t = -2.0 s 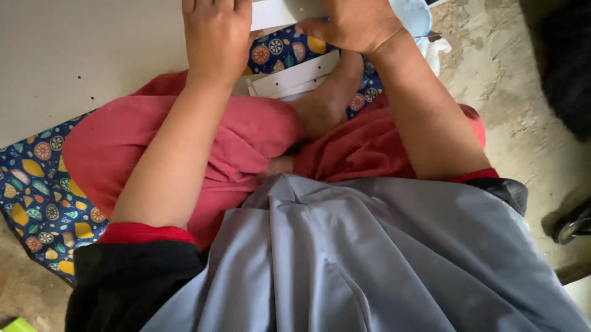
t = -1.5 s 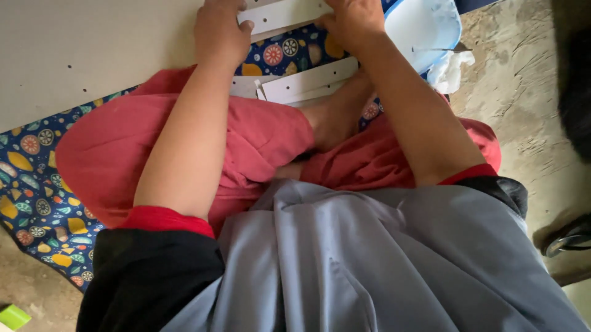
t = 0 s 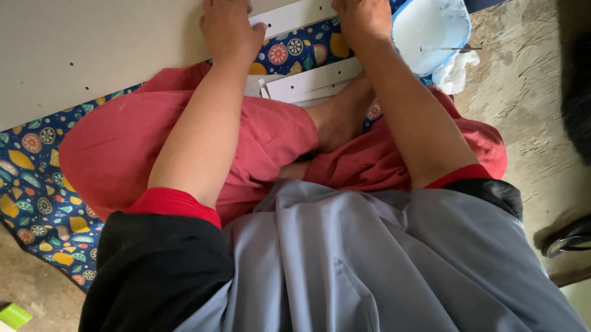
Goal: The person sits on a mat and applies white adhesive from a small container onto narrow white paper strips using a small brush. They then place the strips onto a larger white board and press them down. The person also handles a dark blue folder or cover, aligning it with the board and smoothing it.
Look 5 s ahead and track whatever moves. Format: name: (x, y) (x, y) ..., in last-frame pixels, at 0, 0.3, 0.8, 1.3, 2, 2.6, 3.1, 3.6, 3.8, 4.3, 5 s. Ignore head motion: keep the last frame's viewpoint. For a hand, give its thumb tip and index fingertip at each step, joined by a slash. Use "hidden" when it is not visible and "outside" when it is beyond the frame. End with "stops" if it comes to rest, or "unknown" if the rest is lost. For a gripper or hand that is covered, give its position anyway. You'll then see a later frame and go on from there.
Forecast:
left hand: (261, 20)/(249, 13) (261, 20)/(249, 13) (261, 20)/(249, 11) (260, 20)/(248, 12) (259, 18)/(249, 12) (260, 19)/(248, 12) (259, 19)/(246, 6) (261, 28)/(274, 15) (272, 33)/(280, 18) (299, 59)/(305, 52) (317, 90)/(313, 60)
right hand: (344, 12)/outside (338, 3)/outside (338, 10)/outside (349, 33)/(335, 3) (348, 33)/(334, 2) (345, 30)/(337, 1) (334, 28)/outside (323, 23)/(318, 2) (319, 37)/(307, 9) (356, 12)/(359, 16) (348, 89)/(360, 53)

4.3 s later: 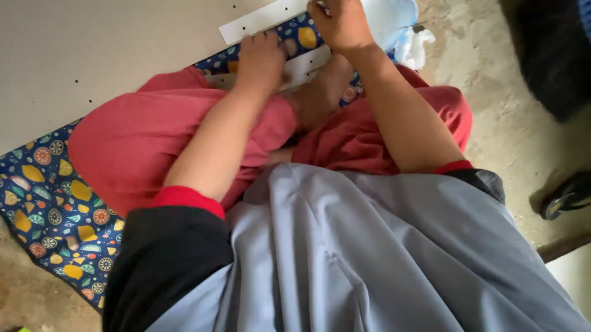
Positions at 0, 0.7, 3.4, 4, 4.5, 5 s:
white paper strip with holes: hidden (279, 83) (295, 41) (298, 39) (296, 36) (323, 31)
small glue brush: hidden hidden (384, 24) (384, 29) (374, 49) (350, 46)
left hand: (276, 56)/(280, 48) (294, 78)/(286, 51) (264, 53)/(250, 34) (266, 55)/(263, 42) (264, 55)/(261, 44) (283, 54)/(280, 45)
right hand: (316, 4)/(318, 7) (315, 63)/(322, 32) (405, 3)/(413, 13) (399, 16)/(411, 27) (379, 29)/(378, 28) (390, 42)/(386, 44)

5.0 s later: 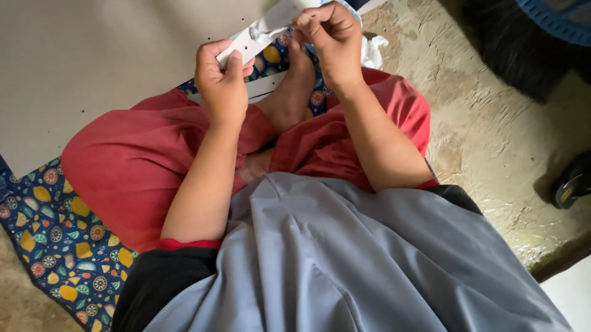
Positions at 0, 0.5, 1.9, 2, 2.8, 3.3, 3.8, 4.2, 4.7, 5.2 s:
white paper strip with holes: (263, 30) (265, 32) (254, 28) (251, 28) (231, 36) (230, 46) (171, 79) (165, 89) (162, 119) (132, 87)
white paper strip with holes: hidden hidden hidden hidden hidden hidden hidden (168, 100) (181, 120) (221, 83)
small glue brush: (275, 30) (287, 18) (295, 27) (323, 3) (322, 40) (321, 56) (321, 56) (321, 56) (321, 56) hidden
left hand: (235, 52)/(230, 45) (236, 53)/(233, 46) (226, 50)/(220, 43) (223, 48)/(216, 42) (208, 56)/(208, 56) (216, 70)/(211, 69) (185, 109)/(202, 88) (186, 124)/(189, 104) (163, 140)/(174, 123) (150, 120)/(119, 103)
right hand: (304, 19)/(305, 24) (321, 13)/(319, 14) (324, 13)/(320, 19) outside (336, 15)/(334, 8) (216, 94)/(204, 75) (185, 128)/(181, 105) (186, 142)/(177, 115) (192, 139)/(183, 127) (227, 92)/(219, 90)

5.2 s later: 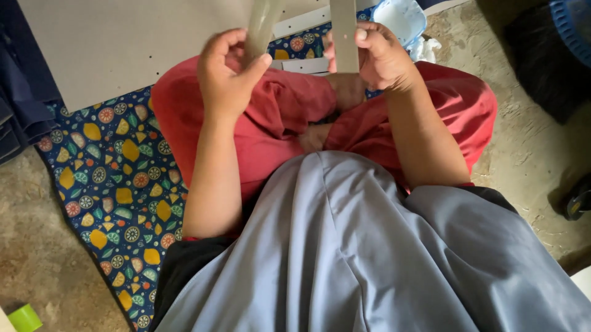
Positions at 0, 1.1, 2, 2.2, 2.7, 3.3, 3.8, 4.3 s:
white paper strip with holes: (263, 20) (191, 60) (160, 51) (157, 50) (145, 65) (154, 50) (148, 41) (100, 41)
large board sheet, beige with dark blue reverse: (134, 39) (134, 39) (134, 39) (134, 39) (134, 39) (134, 39) (134, 39) (241, 13)
left hand: (266, 57)/(246, 34) (238, 93)/(255, 53) (91, 102)/(74, 99) (106, 113)/(87, 111) (112, 97)/(93, 88) (105, 101)/(70, 103) (90, 98)/(63, 96) (105, 82)/(109, 79)
right hand: (357, 38)/(330, 42) (265, 95)/(264, 43) unknown

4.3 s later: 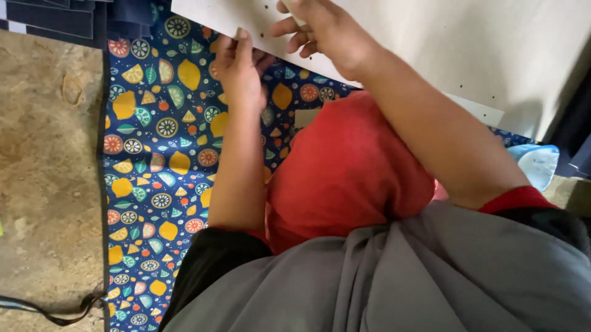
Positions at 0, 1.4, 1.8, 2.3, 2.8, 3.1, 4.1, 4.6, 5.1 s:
white paper strip with holes: (294, 9) (281, 38) (280, 37) (280, 39) (280, 38) (280, 39) (285, 50) (344, 88) (344, 88)
left hand: (244, 34)/(247, 25) (242, 30)/(210, 11) (243, 30)/(210, 10) (241, 31)/(209, 10) (238, 30)/(211, 11) (237, 31)/(211, 10) (306, 88)/(304, 55) (306, 78)/(298, 51) (436, 89)/(461, 52)
right hand: outside/(280, 12) (317, 67)/(323, 40) (320, 66)/(324, 36) (324, 59)/(320, 50) (321, 56)/(318, 49) (321, 58)/(318, 49) (321, 66)/(320, 65) (438, 92)/(435, 80) (507, 134)/(503, 131)

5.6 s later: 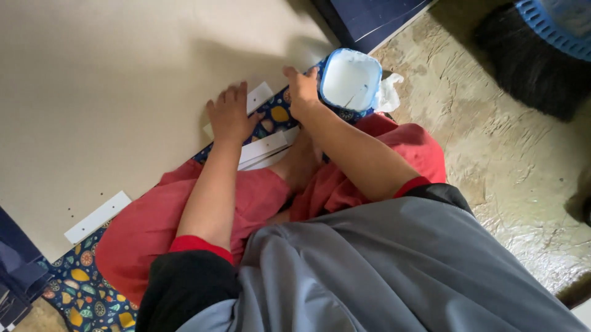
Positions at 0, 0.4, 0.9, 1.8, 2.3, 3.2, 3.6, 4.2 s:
large board sheet, beige with dark blue reverse: (125, 92) (125, 102) (133, 108) (142, 79) (195, 105) (192, 138) (189, 140) (193, 143)
left hand: (259, 114)/(241, 82) (255, 123)/(235, 92) (242, 99)/(217, 70) (249, 119)/(252, 77) (120, 259)/(123, 239) (176, 280)/(144, 281) (157, 285)/(127, 299) (179, 284)/(146, 286)
right hand: (287, 65)/(316, 66) (290, 43)/(304, 40) (245, 118)/(234, 103) (261, 100)/(269, 67) (248, 193)/(234, 149) (186, 273)/(167, 263) (196, 278)/(181, 258) (190, 283)/(181, 267)

